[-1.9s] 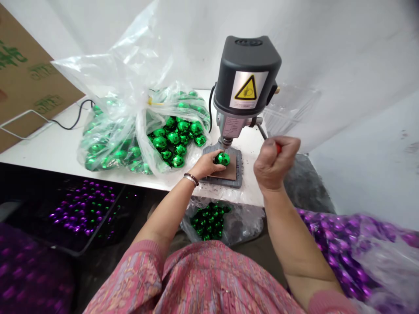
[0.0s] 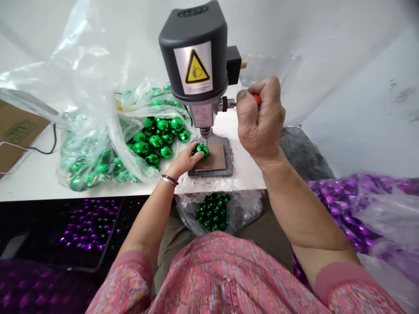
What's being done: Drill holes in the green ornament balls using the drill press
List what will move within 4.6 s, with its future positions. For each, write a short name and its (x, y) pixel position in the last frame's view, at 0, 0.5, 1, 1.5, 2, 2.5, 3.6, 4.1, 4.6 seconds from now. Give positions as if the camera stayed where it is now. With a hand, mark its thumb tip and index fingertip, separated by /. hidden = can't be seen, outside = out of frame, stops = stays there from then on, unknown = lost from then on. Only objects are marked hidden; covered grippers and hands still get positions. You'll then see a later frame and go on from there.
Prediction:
drill press feed lever with red knob: (245, 102) (245, 102) (247, 90) (244, 118) (241, 125) (242, 124) (245, 108) stops
shiny green ornament ball: hidden hidden hidden hidden hidden hidden (176, 154) (201, 152) (207, 151)
left hand: (202, 153)/(201, 144) (207, 155)/(205, 143) (212, 158)/(207, 142) (213, 159)/(209, 143) (213, 159)/(209, 144) (212, 160)/(209, 144) (180, 159)/(172, 147) (202, 152)/(199, 145) (209, 157)/(204, 144)
right hand: (238, 89)/(244, 101) (237, 89)/(247, 102) (242, 72)/(256, 88) (238, 116)/(244, 121) (238, 126)/(242, 128) (242, 121)/(243, 127) (245, 97)/(250, 108) (245, 94)/(246, 105) (242, 92)/(247, 107)

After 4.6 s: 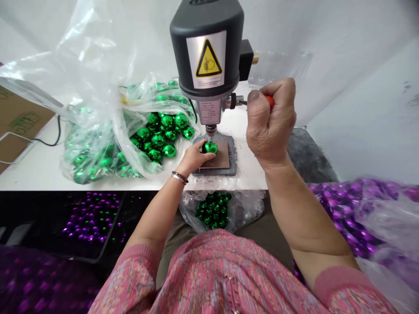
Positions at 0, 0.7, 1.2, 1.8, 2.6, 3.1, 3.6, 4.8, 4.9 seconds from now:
drill press feed lever with red knob: (257, 102) (253, 118) (250, 124) (252, 110) (255, 109) (255, 108) (254, 109) (250, 124) (254, 116)
shiny green ornament ball: (210, 148) (213, 149) (214, 150) (210, 157) hidden hidden hidden hidden hidden
shiny green ornament ball: hidden hidden hidden hidden (190, 148) (208, 149) (213, 150) stops
left hand: (213, 155)/(208, 141) (216, 157)/(213, 141) (217, 157)/(213, 142) (210, 168)/(213, 150) (192, 151)/(184, 139) (211, 153)/(206, 141) (215, 158)/(211, 140) stops
right hand: (254, 87)/(258, 104) (249, 118)/(252, 123) (248, 127)/(249, 129) (258, 97)/(258, 112) (256, 99)/(255, 110) (253, 99)/(252, 108) (251, 103)/(250, 111) (250, 125)/(251, 130) (255, 109)/(256, 118)

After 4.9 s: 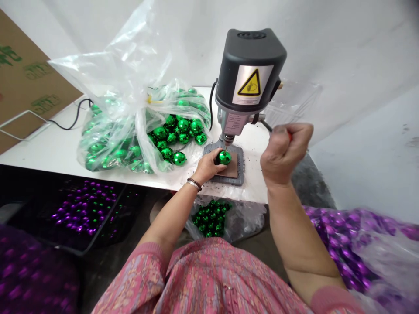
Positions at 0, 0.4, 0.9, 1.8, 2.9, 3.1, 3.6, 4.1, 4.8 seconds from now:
drill press feed lever with red knob: (276, 133) (280, 124) (281, 124) (281, 123) (272, 138) (271, 139) (285, 111) (283, 117) (283, 119)
shiny green ornament ball: (223, 158) (220, 183) hidden hidden hidden hidden hidden hidden hidden
shiny green ornament ball: (179, 159) (179, 159) (189, 158) (225, 157) (226, 157) (224, 157) (220, 163) (219, 218) hidden
left hand: (224, 166)/(223, 149) (203, 175)/(207, 156) (192, 162)/(193, 152) (224, 163)/(220, 152) (226, 165)/(225, 150) (226, 165)/(224, 150) (220, 172)/(223, 154) (192, 127)/(194, 132) (201, 151)/(198, 139)
right hand: (279, 127)/(277, 135) (286, 112)/(286, 124) (285, 114)/(280, 124) (280, 114)/(275, 121) (269, 138)/(270, 140) (268, 141)/(268, 142) (293, 91)/(294, 111) (288, 102)/(285, 116) (288, 107)/(283, 119)

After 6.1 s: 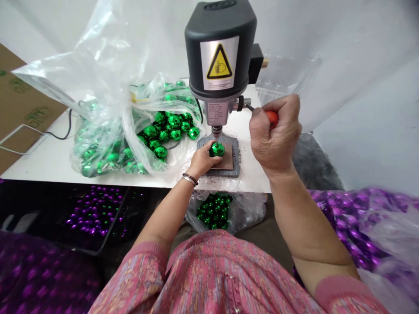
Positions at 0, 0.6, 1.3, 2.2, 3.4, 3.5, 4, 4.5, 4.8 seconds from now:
drill press feed lever with red knob: (262, 114) (255, 126) (263, 102) (264, 105) (268, 93) (268, 94) (260, 119) (256, 126) (256, 128)
shiny green ornament ball: (217, 151) (218, 151) (215, 162) hidden hidden hidden hidden hidden hidden
shiny green ornament ball: (194, 133) (194, 133) (194, 133) hidden (216, 151) stops
left hand: (222, 158)/(216, 141) (222, 159)/(217, 141) (217, 171)/(219, 151) unknown
right hand: (257, 109)/(262, 117) (253, 126)/(255, 129) (269, 76)/(267, 97) (266, 92)/(263, 103) (265, 69)/(276, 89) (264, 70)/(272, 90) (256, 116)/(259, 123) (254, 128)/(255, 130) (255, 128)/(257, 132)

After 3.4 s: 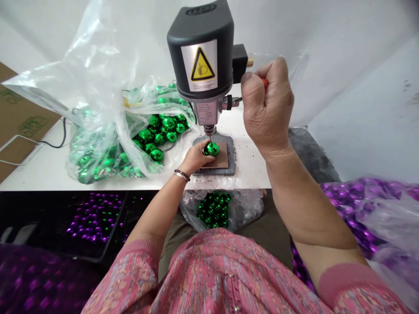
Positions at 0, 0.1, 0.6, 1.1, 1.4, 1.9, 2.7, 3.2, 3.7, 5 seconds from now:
drill press feed lever with red knob: (252, 92) (252, 93) (248, 117) (245, 124) (244, 125) (251, 104) (249, 105) (251, 101) (253, 84) (245, 123)
shiny green ornament ball: (211, 150) (212, 150) (213, 150) (213, 150) (214, 150) (211, 177) hidden hidden hidden hidden
shiny green ornament ball: hidden hidden hidden hidden hidden hidden (183, 142) (195, 150) (206, 150) (213, 150)
left hand: (213, 158)/(211, 140) (213, 158)/(211, 140) (214, 159)/(211, 140) (215, 159)/(212, 141) (215, 159)/(212, 141) (200, 173)/(203, 155) (181, 142)/(180, 135) (201, 155)/(198, 145) (210, 155)/(206, 142) (216, 158)/(212, 140)
right hand: (247, 69)/(259, 88) (246, 70)/(256, 88) (244, 114)/(247, 121) (243, 125)/(244, 128) (244, 125)/(246, 130) (250, 91)/(258, 102) (249, 93)/(252, 104) (248, 86)/(249, 100) (243, 61)/(262, 73) (243, 123)/(244, 127)

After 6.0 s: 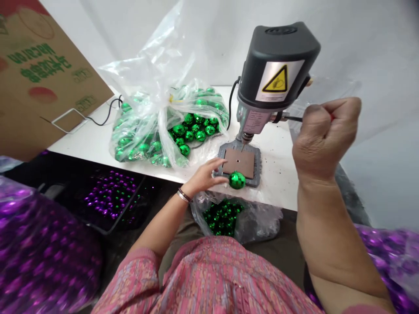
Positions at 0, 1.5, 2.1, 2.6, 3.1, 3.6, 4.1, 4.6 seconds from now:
drill press feed lever with red knob: (308, 119) (311, 119) (311, 119) (306, 123) (298, 133) (294, 139) (310, 115) hidden
shiny green ornament ball: hidden (232, 154) (236, 155) (238, 156) (238, 157) (239, 157) (238, 159) (236, 213)
left hand: (223, 177)/(226, 160) (235, 158)/(233, 147) (240, 162)/(237, 147) (242, 163)/(238, 147) (241, 164)/(240, 148) (241, 164)/(241, 148) (239, 168)/(240, 151) (187, 134)/(185, 124)
right hand: (311, 108)/(321, 120) (311, 107)/(313, 122) (311, 104)/(308, 118) (307, 113)/(308, 126) (294, 130)/(296, 137) (291, 141)/(291, 141) (316, 103)/(316, 118) unknown

